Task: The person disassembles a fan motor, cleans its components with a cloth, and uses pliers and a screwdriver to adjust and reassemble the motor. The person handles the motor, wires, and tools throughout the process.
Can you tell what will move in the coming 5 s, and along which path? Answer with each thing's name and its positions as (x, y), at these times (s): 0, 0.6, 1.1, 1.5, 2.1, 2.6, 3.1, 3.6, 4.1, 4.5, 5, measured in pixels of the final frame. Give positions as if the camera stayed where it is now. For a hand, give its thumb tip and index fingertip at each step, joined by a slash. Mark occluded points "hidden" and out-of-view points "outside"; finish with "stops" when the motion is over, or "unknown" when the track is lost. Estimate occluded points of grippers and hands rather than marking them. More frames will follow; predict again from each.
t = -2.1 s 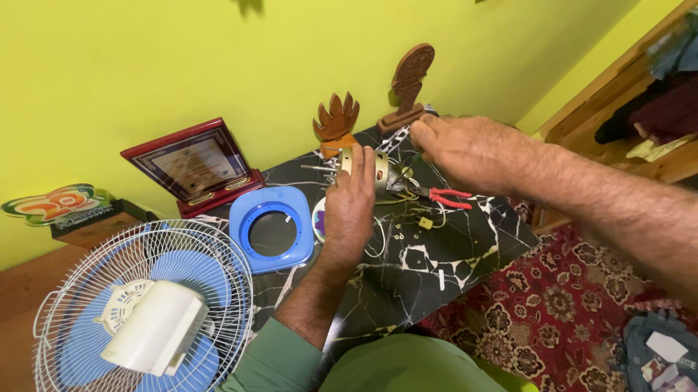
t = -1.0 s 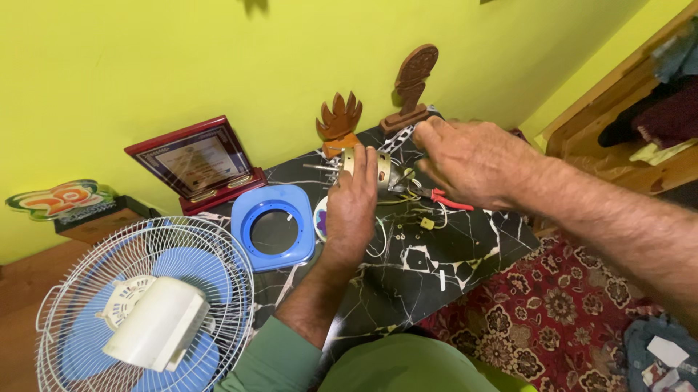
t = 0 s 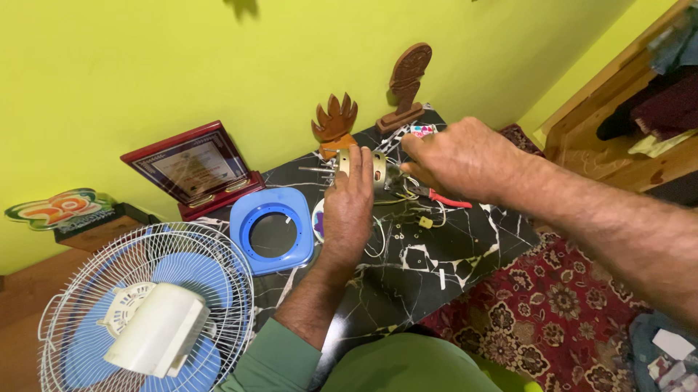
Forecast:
green-handled screwdriver: (424, 154) (443, 148) (507, 172) (471, 199) (444, 211) (444, 207) (451, 191) (446, 213) (433, 229) (389, 234) (388, 239)
purple patterned cloth: (318, 222) (319, 225) (387, 264) (423, 284) (442, 285) (451, 279) (436, 286) (431, 277) (426, 279) (425, 286) (429, 293)
brass-coloured fan motor: (368, 169) (367, 167) (354, 174) stops
left hand: (348, 202)/(359, 146) (350, 200)/(363, 144) (401, 229)/(397, 204) (408, 253)/(408, 251) (412, 264)/(424, 267) (422, 256)/(433, 260) (406, 274)/(418, 272) (417, 271)/(406, 265) (407, 275)/(401, 265) (393, 271)/(398, 267) (398, 273)/(403, 270)
right hand: (404, 173)/(426, 157) (428, 161)/(436, 150) (503, 164)/(499, 177) (465, 201)/(466, 211) (446, 223)/(447, 210) (445, 215)/(446, 211) (448, 200)/(446, 201) (445, 221)/(447, 219) (430, 235)/(430, 235) (388, 250)/(387, 240) (387, 245)/(390, 244)

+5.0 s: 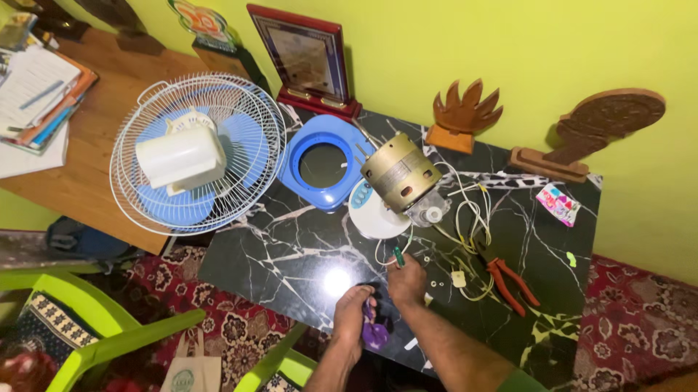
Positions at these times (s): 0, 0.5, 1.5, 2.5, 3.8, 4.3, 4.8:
green-handled screwdriver: (398, 257) (451, 280) (499, 209) (478, 218) (484, 198) (549, 163) (527, 185)
purple patterned cloth: (374, 332) (399, 337) (425, 289) hidden (454, 280) (451, 270) (449, 265)
left hand: (367, 289)/(374, 291) (401, 287)/(408, 290) (411, 224)/(432, 223) unknown
right hand: (391, 260)/(396, 264) (436, 283)/(432, 273) (470, 210)/(466, 200) (454, 213)/(456, 200) (466, 205)/(463, 186) (537, 181)/(525, 168) (527, 199)/(524, 178)

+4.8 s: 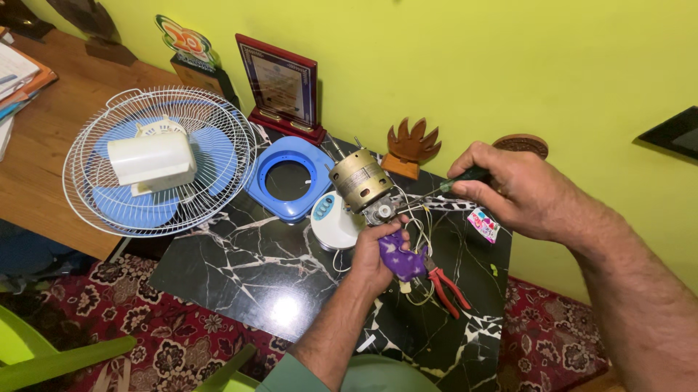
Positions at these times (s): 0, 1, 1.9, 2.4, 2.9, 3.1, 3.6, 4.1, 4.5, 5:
green-handled screwdriver: (458, 182) (443, 186) (430, 196) (422, 205) (420, 207) (411, 204) (418, 204) (406, 206) stops
right hand: (458, 191)/(456, 178) (442, 193)/(446, 177) (430, 190)/(452, 175) (440, 200)/(435, 176) (438, 217)/(435, 186) (453, 212)/(422, 196) (451, 204)/(456, 193) (454, 209)/(420, 193) (445, 210)/(458, 202) (455, 220)/(424, 193)

